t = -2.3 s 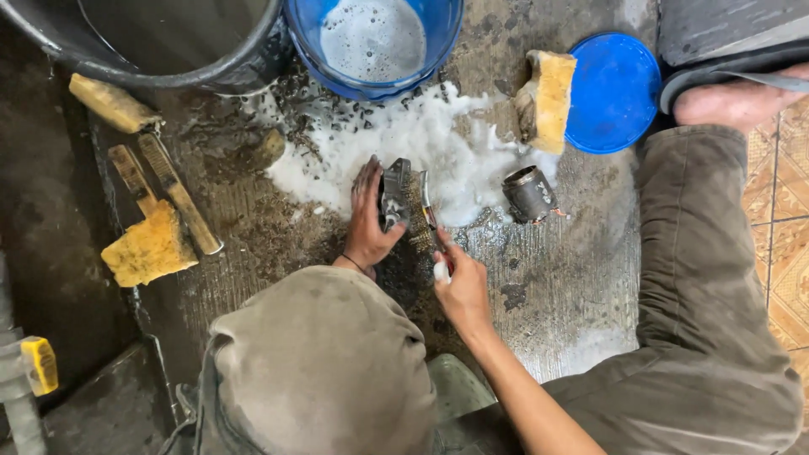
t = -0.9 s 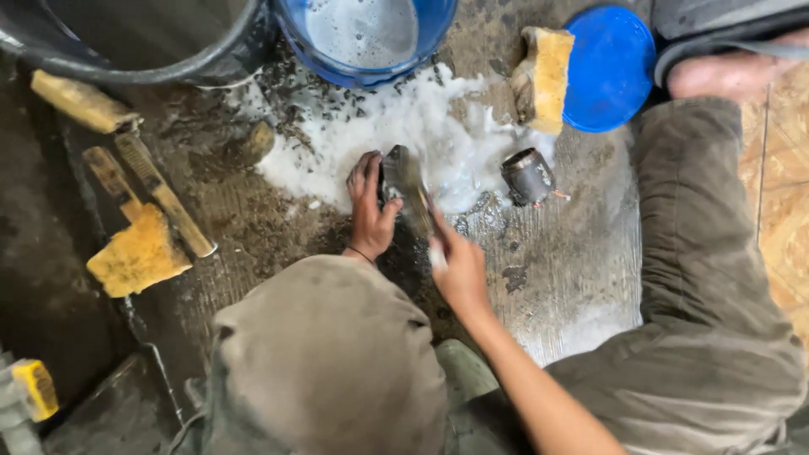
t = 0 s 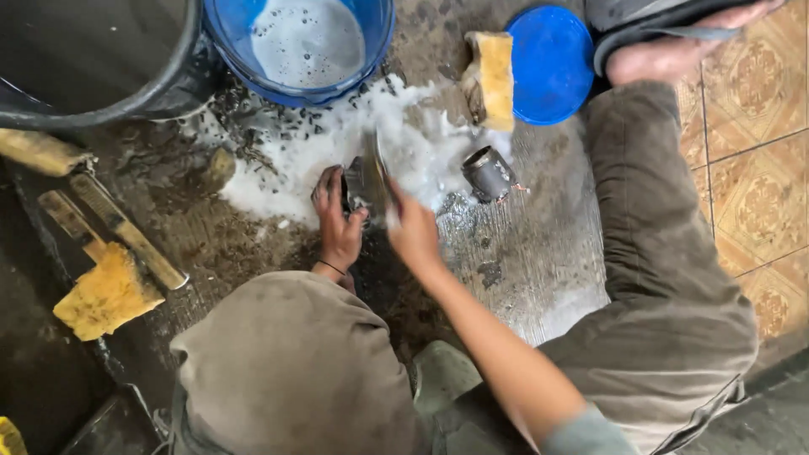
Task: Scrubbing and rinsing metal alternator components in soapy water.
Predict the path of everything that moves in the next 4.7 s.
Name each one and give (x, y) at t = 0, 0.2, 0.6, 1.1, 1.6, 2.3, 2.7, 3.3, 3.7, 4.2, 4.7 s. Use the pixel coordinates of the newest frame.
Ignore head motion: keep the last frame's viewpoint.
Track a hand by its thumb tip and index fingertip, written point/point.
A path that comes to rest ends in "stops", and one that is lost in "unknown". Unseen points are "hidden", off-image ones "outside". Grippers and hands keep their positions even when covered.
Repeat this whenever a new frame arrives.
metal alternator housing: (358, 187) (358, 189) (362, 183) (359, 185) (362, 183) (365, 179) (365, 178) (381, 228) (219, 217) (29, 234) outside
red-handled wire brush: (384, 186) (386, 177) (383, 174) (388, 212) (391, 204) (396, 209) (395, 190) (438, 176) (404, 206) stops
left hand: (369, 208)/(344, 168) (368, 207)/(343, 167) (368, 210)/(344, 168) (367, 208)/(344, 161) (368, 206)/(347, 159) (370, 203)/(349, 153) (377, 214)/(359, 161) (376, 254)/(345, 188) (267, 253)/(181, 187) (109, 260)/outside (95, 273)/outside
right hand: (393, 209)/(391, 183) (390, 211)/(389, 184) (386, 206)/(384, 180) (394, 237)/(392, 203) (392, 227)/(393, 196) (399, 250)/(402, 214) (408, 206)/(410, 180) (391, 135)/(386, 119) (100, 8)/(83, 3) outside/(5, 131) outside

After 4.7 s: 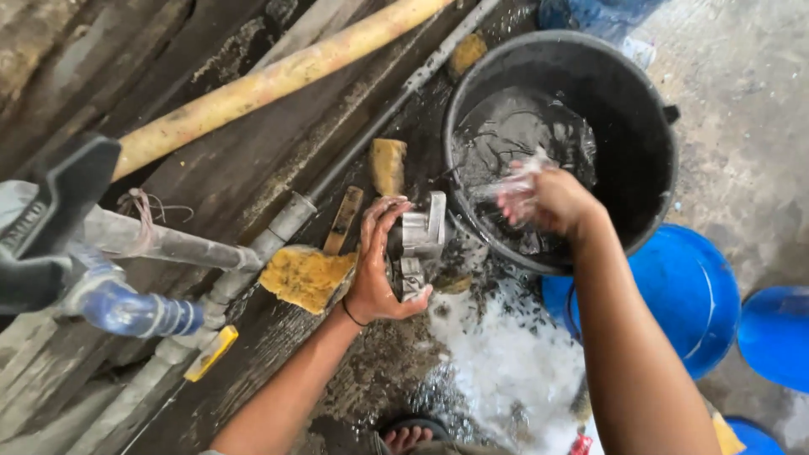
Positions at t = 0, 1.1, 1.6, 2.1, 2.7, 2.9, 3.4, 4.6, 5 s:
metal alternator housing: (418, 240) (409, 217) (423, 212) (413, 209) (396, 220) (398, 222) (442, 241) (521, 379) (495, 363)
left hand: (438, 288)/(412, 203) (363, 229)/(385, 213) (374, 226)/(391, 208) (368, 211)/(401, 192) (345, 212)/(413, 196) (350, 217)/(410, 204) (391, 237)/(440, 242) (518, 416)/(523, 341) (492, 392)/(490, 332)
right hand: (523, 169)/(520, 177) (529, 128)/(522, 138) (470, 154)/(480, 195) (505, 167)/(510, 188) (530, 161)/(544, 171) (473, 151)/(485, 188) (442, 307)/(490, 243) (547, 400)/(538, 397) (633, 431)/(676, 444)

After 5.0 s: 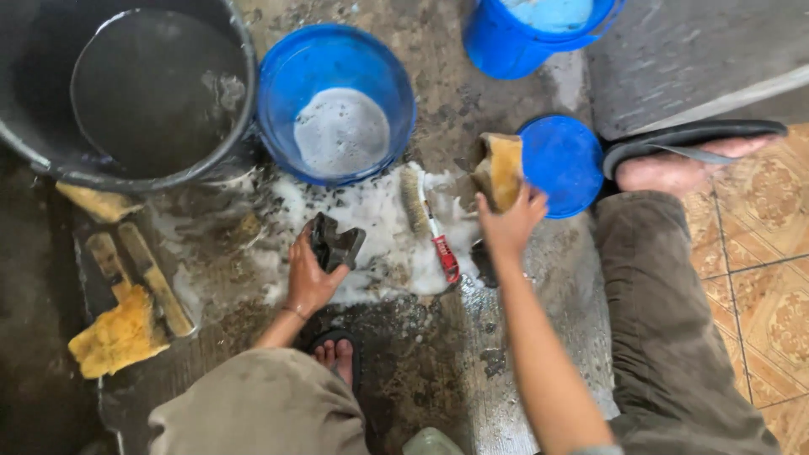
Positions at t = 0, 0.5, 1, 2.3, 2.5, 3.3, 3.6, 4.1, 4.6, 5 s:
metal alternator housing: (334, 244) (337, 240) (327, 238) (346, 245) (355, 242) (357, 238) (355, 231) (366, 250) (380, 259) (371, 256)
red-handled wire brush: (432, 227) (432, 227) (432, 227) (420, 221) (425, 245) (393, 243) (397, 248) (416, 274) (417, 276) (420, 287)
thick yellow sponge: (501, 169) (392, 234) (342, 248) (342, 139) stops
left hand: (346, 268)/(311, 224) (358, 269)/(312, 224) (351, 269)/(308, 223) (364, 269)/(320, 218) (367, 271)/(332, 214) (378, 259)/(336, 218) (378, 257)/(335, 219) (377, 282)/(353, 224) (377, 291)/(373, 230) (373, 284)/(371, 220)
right hand: (474, 200)/(511, 182) (418, 251)/(426, 217) (347, 266)/(349, 238) (422, 262)/(436, 248) (430, 279)/(436, 270) (410, 260)/(406, 246) (421, 269)/(414, 254) (441, 312)/(432, 291) (424, 303)/(421, 284) (429, 311)/(424, 293)

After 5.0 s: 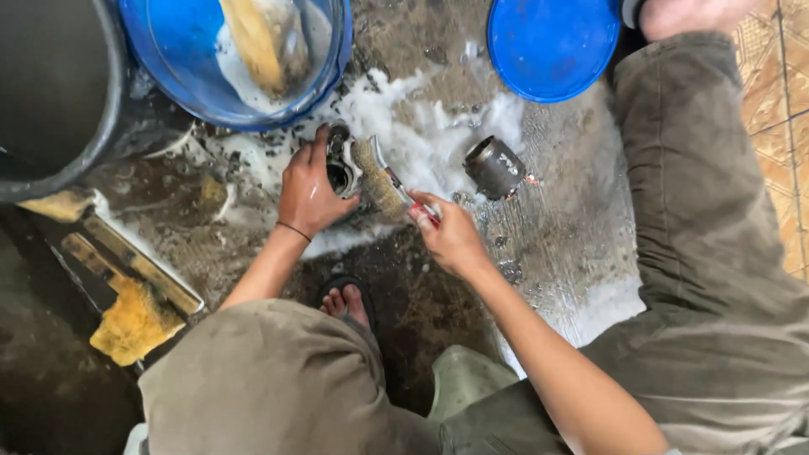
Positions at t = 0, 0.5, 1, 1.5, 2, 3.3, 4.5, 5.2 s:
metal alternator housing: (343, 164) (344, 163) (333, 151) (339, 155) (353, 160) (352, 147) (346, 150) (336, 155)
red-handled wire brush: (396, 186) (392, 175) (384, 175) (383, 172) (382, 151) (407, 162) (397, 180) (425, 216)
left hand: (357, 195)/(328, 123) (359, 195)/(329, 127) (353, 180)/(314, 115) (357, 179)/(321, 114) (353, 190)/(332, 120) (358, 185)/(331, 114) (349, 177)/(332, 103) (349, 186)/(330, 121)
right hand: (412, 209)/(406, 191) (405, 207)/(398, 186) (402, 213)/(395, 182) (402, 208)/(398, 180) (394, 192)/(391, 162) (416, 209)/(413, 184) (407, 204)/(406, 182) (439, 243)/(433, 217)

